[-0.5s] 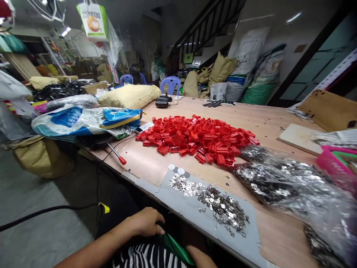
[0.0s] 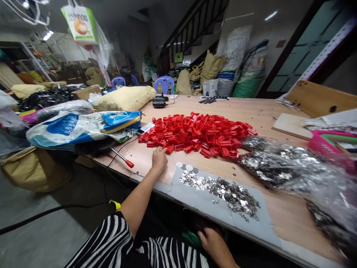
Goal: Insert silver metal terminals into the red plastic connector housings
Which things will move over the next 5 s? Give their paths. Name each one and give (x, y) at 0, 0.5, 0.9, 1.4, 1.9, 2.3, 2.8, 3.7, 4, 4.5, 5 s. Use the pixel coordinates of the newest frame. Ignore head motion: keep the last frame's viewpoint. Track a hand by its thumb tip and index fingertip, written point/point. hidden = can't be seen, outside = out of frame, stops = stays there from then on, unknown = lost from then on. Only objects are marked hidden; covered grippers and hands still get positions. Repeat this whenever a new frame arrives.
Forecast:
red plastic connector housing: (165, 154) (163, 159) (180, 192) (183, 199) (185, 202) (179, 206) (182, 214) (183, 216) (183, 222) (185, 208) (186, 217)
small yellow-handled screwdriver: hidden (232, 222) (219, 206) (218, 208) (202, 204) (193, 206) (195, 212) (194, 208) (198, 213) (203, 207) (205, 211)
left hand: (164, 155)/(167, 149) (165, 162)/(161, 162) (180, 199)/(179, 188) (186, 210)/(181, 196) (188, 212)/(186, 197) (174, 190)/(183, 195) (178, 195)/(184, 206) (181, 197)/(183, 207) (185, 202)/(185, 212) (189, 218)/(188, 202) (184, 222)/(188, 209)
right hand: (198, 225)/(193, 225) (223, 217)/(219, 213) (215, 203)/(215, 205) (212, 204)/(213, 206) (198, 203)/(197, 202) (190, 206)/(188, 205) (193, 213)/(188, 213) (191, 208)/(193, 209) (187, 213)/(192, 213) (192, 205)/(193, 201) (190, 214)/(188, 203)

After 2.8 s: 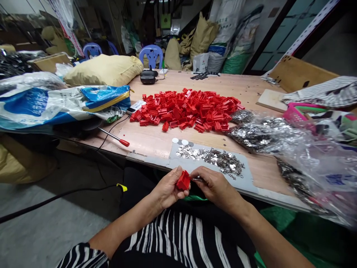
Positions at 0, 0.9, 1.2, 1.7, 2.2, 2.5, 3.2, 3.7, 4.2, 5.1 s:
red plastic connector housing: (184, 181) (185, 183) (185, 187) (186, 176) (187, 183) (178, 169) stops
small yellow-handled screwdriver: (196, 178) (195, 175) (199, 179) (202, 173) (205, 176) (212, 161) hidden hidden hidden (197, 164)
left hand: (180, 165)/(186, 175) (184, 167)/(185, 175) (188, 171)/(186, 180) (192, 183)/(190, 170) (187, 187)/(191, 176) (178, 173)/(177, 163) (177, 168)/(176, 157) stops
right hand: (195, 179)/(190, 180) (193, 175)/(194, 176) (189, 180)/(193, 179) (193, 173)/(192, 170) (193, 180)/(188, 172) (203, 162)/(201, 158) (202, 158)/(200, 157) (200, 158)/(198, 160) (201, 158)/(198, 158) (194, 164)/(190, 163)

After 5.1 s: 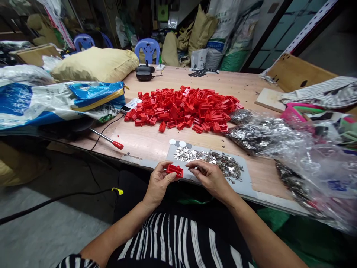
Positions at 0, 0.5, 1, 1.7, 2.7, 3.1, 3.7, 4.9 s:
red plastic connector housing: (175, 171) (177, 174) (179, 174) (178, 168) (177, 170) (181, 176) (186, 187) hidden
small yellow-handled screwdriver: (195, 168) (196, 171) (198, 174) (189, 176) (194, 172) (190, 178) hidden hidden
left hand: (175, 172)/(172, 162) (177, 174)/(177, 162) (181, 176)/(180, 164) (181, 173)/(185, 163) (182, 173)/(179, 165) (178, 171)/(180, 172) (183, 181)/(183, 184) (185, 184)/(188, 177)
right hand: (192, 168)/(187, 167) (191, 178)/(182, 182) (192, 178)/(190, 172) (190, 175)/(185, 174) (193, 174)/(188, 172) (189, 183)/(182, 170) (196, 179)/(188, 183) (204, 174)/(196, 175)

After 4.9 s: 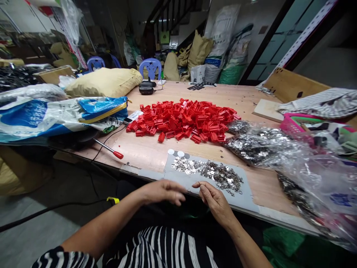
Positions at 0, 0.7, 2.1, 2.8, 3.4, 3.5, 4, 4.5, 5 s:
red plastic connector housing: (161, 137) (160, 138) (175, 179) (185, 200) (182, 185) (184, 187) (184, 193) (185, 192) (187, 194)
small yellow-handled screwdriver: hidden (213, 180) (204, 181) (203, 191) (206, 190) (205, 190) (199, 193) (205, 191) (206, 191)
left hand: (181, 195)/(185, 188) (161, 141)/(159, 142) (179, 183)/(177, 173) (189, 187)/(187, 188) (190, 192)/(186, 179) (190, 194)/(188, 181) (190, 196)/(190, 184) (189, 197)/(188, 183) (191, 199)/(191, 187)
right hand: (200, 185)/(193, 186) (206, 177)/(206, 177) (198, 179)/(197, 180) (193, 189)/(191, 190) (200, 190)/(197, 188) (200, 191)/(196, 190) (194, 192)/(190, 194) (194, 191)/(195, 191) (194, 192)/(197, 192)

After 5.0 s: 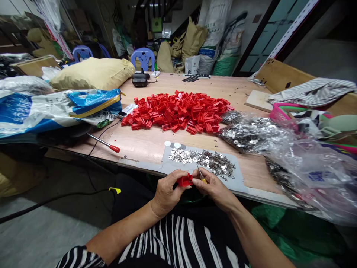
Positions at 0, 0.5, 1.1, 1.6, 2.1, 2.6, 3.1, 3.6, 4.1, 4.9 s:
red plastic connector housing: (185, 181) (185, 184) (174, 175) (170, 171) (171, 172) (173, 173) (178, 176) (179, 175) (174, 171) (174, 169)
small yellow-handled screwdriver: (202, 177) (199, 181) (197, 172) (196, 171) (195, 169) (194, 168) (194, 175) (195, 175) (193, 174) (184, 175)
left hand: (189, 185)/(189, 174) (191, 189)/(191, 179) (180, 180)/(175, 170) (176, 175)/(171, 166) (177, 176)/(171, 167) (179, 177)/(176, 167) (181, 182)/(184, 168) (184, 183)/(181, 170) (179, 176)/(178, 167) (178, 174)/(181, 164)
right hand: (192, 179)/(194, 178) (190, 181)/(190, 178) (187, 172)/(187, 170) (186, 163)/(185, 164) (187, 163)/(186, 165) (185, 169)/(187, 170) (182, 175)/(186, 172) (184, 176)/(188, 173) (190, 176)/(186, 173) (185, 175)/(181, 175)

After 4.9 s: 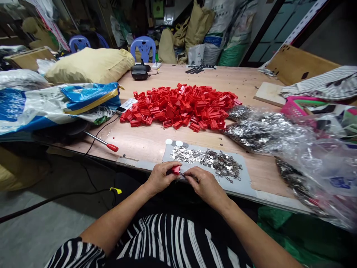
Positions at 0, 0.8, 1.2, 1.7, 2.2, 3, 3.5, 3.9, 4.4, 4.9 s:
red plastic connector housing: (176, 170) (176, 176) (177, 179) (178, 190) hidden hidden hidden hidden hidden hidden
red plastic connector housing: hidden (167, 125) (167, 125) (167, 125) (167, 125) (171, 134) (174, 141) (176, 173) (180, 174) (181, 176)
small yellow-handled screwdriver: (186, 176) (186, 180) (186, 181) (217, 177) (206, 165) (225, 171) (231, 179) (224, 175) (221, 178) (214, 176)
left hand: (179, 176)/(183, 165) (173, 170)/(174, 173) (174, 171)/(178, 174) (177, 189)/(177, 188) (180, 192)/(181, 190) (168, 130)/(169, 122) (173, 140)/(169, 141) (180, 172)/(179, 161) (183, 177)/(181, 163) (188, 183)/(177, 169)
right hand: (187, 176)/(183, 176) (188, 183)/(180, 169) (187, 184)/(177, 174) (207, 172)/(203, 168) (203, 164)/(202, 159) (216, 165)/(214, 164) (223, 173)/(222, 172) (218, 172)/(217, 173) (214, 175)/(211, 173) (209, 174)/(207, 173)

